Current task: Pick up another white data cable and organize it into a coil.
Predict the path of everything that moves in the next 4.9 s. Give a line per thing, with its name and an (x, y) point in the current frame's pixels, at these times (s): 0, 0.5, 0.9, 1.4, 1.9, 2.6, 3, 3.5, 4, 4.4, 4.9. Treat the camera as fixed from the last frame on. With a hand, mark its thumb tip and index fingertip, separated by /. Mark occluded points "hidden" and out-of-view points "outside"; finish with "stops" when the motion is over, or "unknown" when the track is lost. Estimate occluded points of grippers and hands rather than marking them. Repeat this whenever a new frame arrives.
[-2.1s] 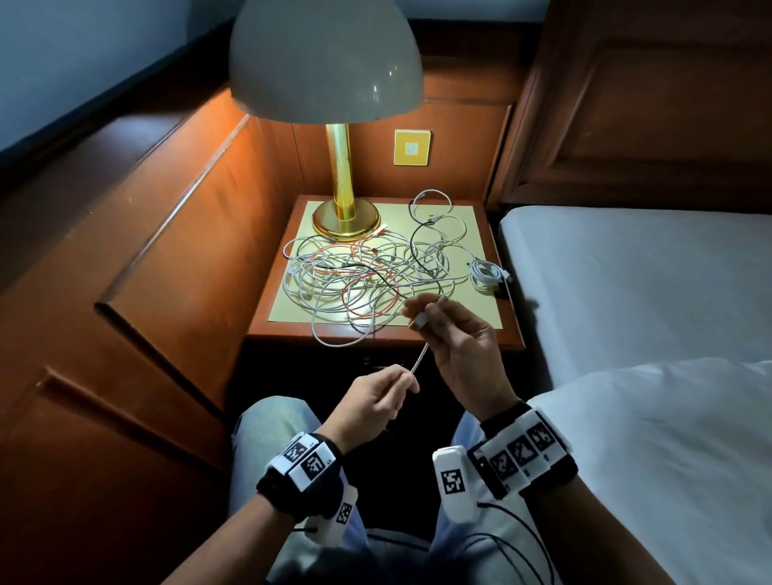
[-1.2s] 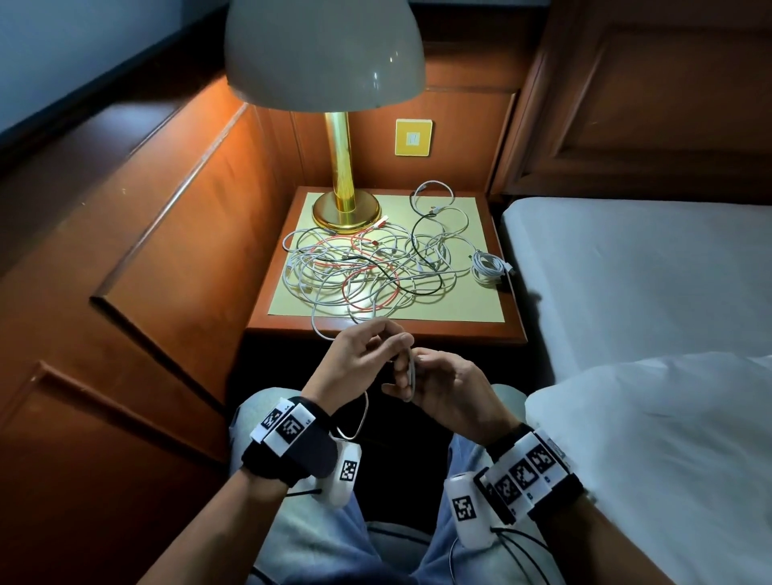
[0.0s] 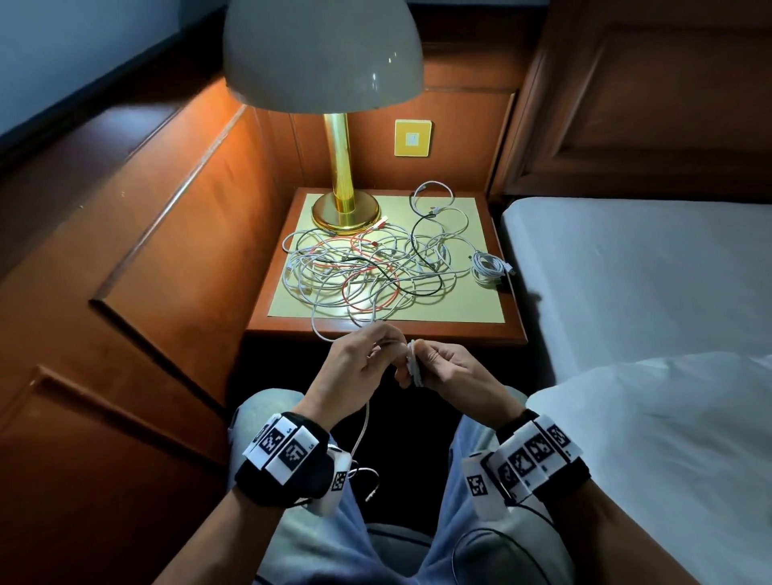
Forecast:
white data cable: (414, 364) (411, 358) (427, 296) (413, 368) (417, 344) (411, 339) (417, 375) (419, 360) (448, 299) (434, 342) (414, 354)
left hand: (401, 346)/(399, 345) (400, 345)/(405, 346) (414, 368)/(417, 377) (407, 337)/(402, 342) (396, 332)/(412, 347) (402, 347)/(399, 351) (406, 349)/(391, 351) (397, 345)/(396, 359) (393, 409)/(392, 406) (396, 361)/(389, 325) (399, 360)/(410, 370)
right hand: (416, 344)/(398, 369) (413, 339)/(389, 349) (417, 307)/(408, 307) (408, 342)/(400, 373) (425, 325)/(396, 332) (409, 342)/(413, 362) (414, 351)/(388, 365) (424, 338)/(405, 351) (467, 277)/(438, 283) (441, 323)/(416, 333) (415, 332)/(392, 341)

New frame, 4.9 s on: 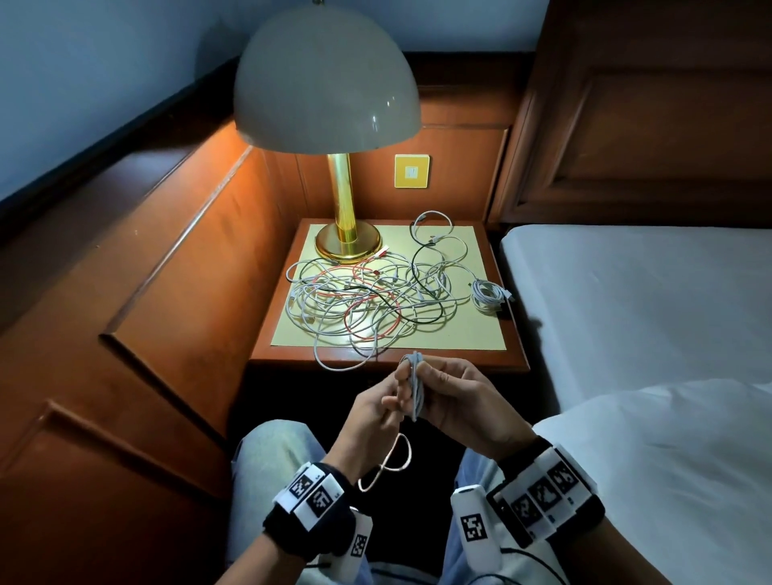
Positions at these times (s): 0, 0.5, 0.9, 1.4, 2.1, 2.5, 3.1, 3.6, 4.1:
white data cable: (415, 385) (432, 325) (417, 392) (412, 410) (465, 303) (441, 324) (423, 361) (416, 375) (417, 379)
left hand: (400, 390)/(411, 400) (417, 398)/(419, 411) (398, 381)/(394, 382) (395, 380)/(398, 378) (406, 442)/(406, 448) (403, 442)/(401, 427) (397, 375)/(394, 341) (403, 369)/(404, 338) (399, 341)/(400, 336)
right hand: (415, 363)/(392, 372) (414, 339)/(411, 335) (405, 378)/(404, 402) (406, 385)/(384, 401) (478, 288)/(451, 283) (447, 311)/(424, 308) (426, 344)/(405, 347) (416, 355)/(393, 364) (415, 356)/(393, 369)

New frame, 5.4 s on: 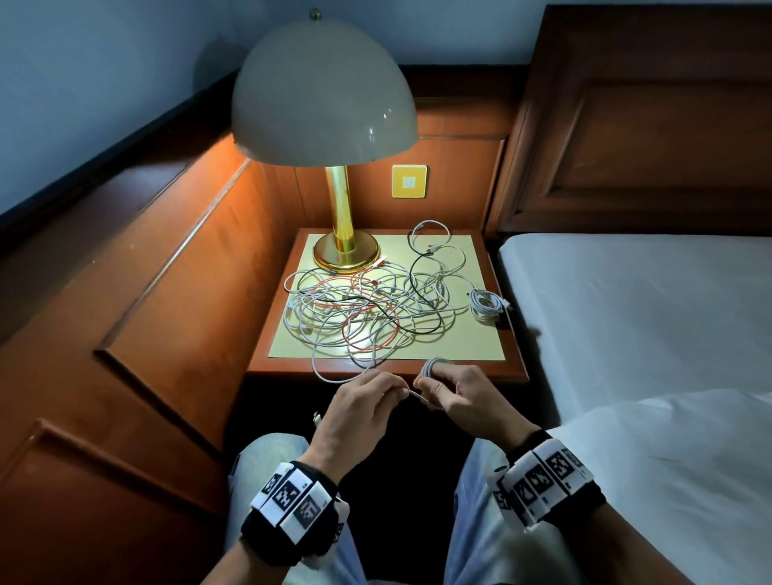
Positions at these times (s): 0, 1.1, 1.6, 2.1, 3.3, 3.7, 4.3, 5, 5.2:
white data cable: (429, 374) (432, 385) (420, 383) (418, 382) (406, 389) (411, 389) (413, 403) (401, 407) (408, 400)
left hand: (403, 389)/(405, 389) (400, 377)/(418, 354) (396, 386)/(410, 352) (399, 373)/(401, 355) (390, 379)/(397, 363) (395, 378)/(400, 362) (400, 394)/(405, 380) (387, 394)/(392, 379) (396, 387)/(401, 370)
right hand: (422, 380)/(427, 396) (438, 360)/(424, 375) (424, 359)/(406, 361) (431, 358)/(425, 358) (413, 390)/(420, 352) (406, 394)/(399, 380) (454, 335)/(457, 335) (484, 337)/(475, 333) (448, 354)/(448, 356)

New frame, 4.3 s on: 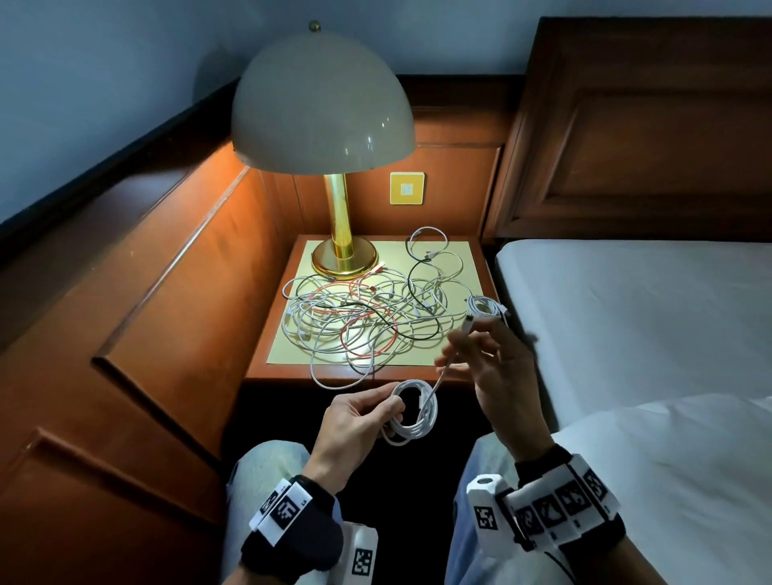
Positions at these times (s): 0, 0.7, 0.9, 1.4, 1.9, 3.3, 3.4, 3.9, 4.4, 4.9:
white data cable: (413, 409) (400, 413) (408, 407) (408, 403) (405, 412) (403, 445) (402, 440) (407, 406) (407, 407) (412, 410)
left hand: (400, 400)/(404, 386) (387, 400)/(392, 385) (395, 393)/(400, 376) (392, 390)/(396, 374) (387, 395)/(390, 387) (397, 415)/(402, 411) (395, 408)/(402, 403) (390, 406)/(393, 380) stops
right hand: (453, 341)/(456, 341) (482, 344)/(474, 339) (447, 360)/(447, 362) (414, 390)/(405, 381) (409, 396)/(404, 385) (408, 385)/(405, 389) (409, 385)/(404, 398) (424, 370)/(412, 379) (415, 399)/(407, 388) (418, 398)/(408, 394)

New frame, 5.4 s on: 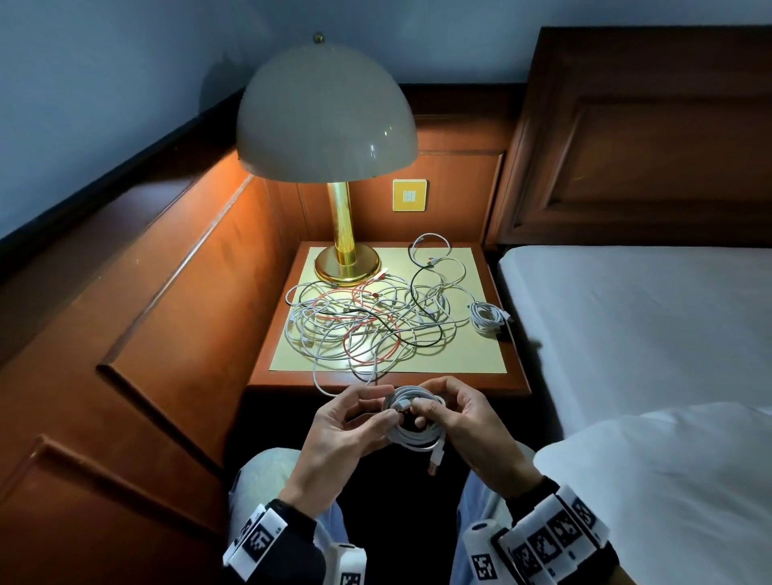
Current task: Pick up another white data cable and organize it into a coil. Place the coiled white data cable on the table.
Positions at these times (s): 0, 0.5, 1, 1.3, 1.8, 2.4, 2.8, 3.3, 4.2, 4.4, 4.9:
white data cable: (415, 419) (402, 399) (434, 390) (454, 368) (491, 312) (483, 308) (485, 307) (487, 305) (484, 310) (480, 315) (481, 320)
left hand: (392, 416)/(392, 395) (379, 398)/(379, 376) (422, 402)/(416, 366) (445, 390)/(438, 346) (485, 327)/(480, 296) (475, 315)/(472, 292) (482, 316)/(473, 291) (472, 324)/(461, 298) (445, 331)/(442, 320) (464, 331)/(459, 319) (470, 339)/(463, 326)
right hand: (414, 399)/(414, 394) (432, 407)/(421, 382) (460, 406)/(454, 369) (476, 392)/(475, 350) (497, 327)/(504, 298) (497, 317)/(499, 297) (494, 315)/(500, 298) (496, 316)/(502, 303) (485, 322)/(486, 309) (482, 329)/(481, 316) (479, 335)/(482, 314)

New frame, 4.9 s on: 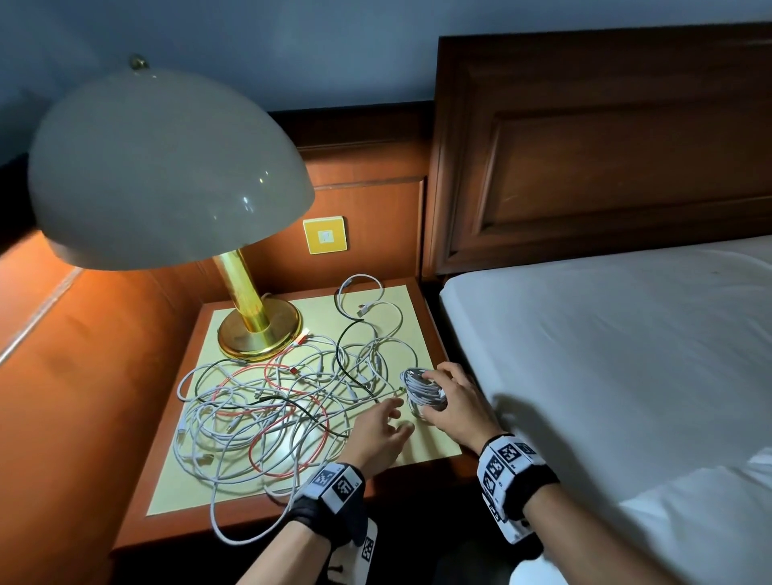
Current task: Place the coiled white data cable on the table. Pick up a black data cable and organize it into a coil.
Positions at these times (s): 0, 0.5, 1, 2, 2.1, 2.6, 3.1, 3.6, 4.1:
black data cable: (338, 435) (338, 435) (338, 435) (338, 435) (338, 435) (333, 435) (315, 400) (308, 441) (326, 485)
left hand: (412, 420)/(402, 399) (401, 427)/(392, 402) (338, 462)/(328, 430) (272, 447)/(266, 428) (273, 447)/(265, 427) (275, 451)/(265, 424) (280, 425)/(267, 394) (285, 423)/(290, 409) (293, 423)/(292, 414)
right hand: (423, 409)/(423, 379) (425, 409)/(431, 377) (381, 444)/(391, 399) (352, 427)/(354, 424) (343, 427)/(352, 425) (340, 431)/(342, 420) (331, 398)/(328, 397) (314, 447)/(311, 447) (334, 486)/(338, 498)

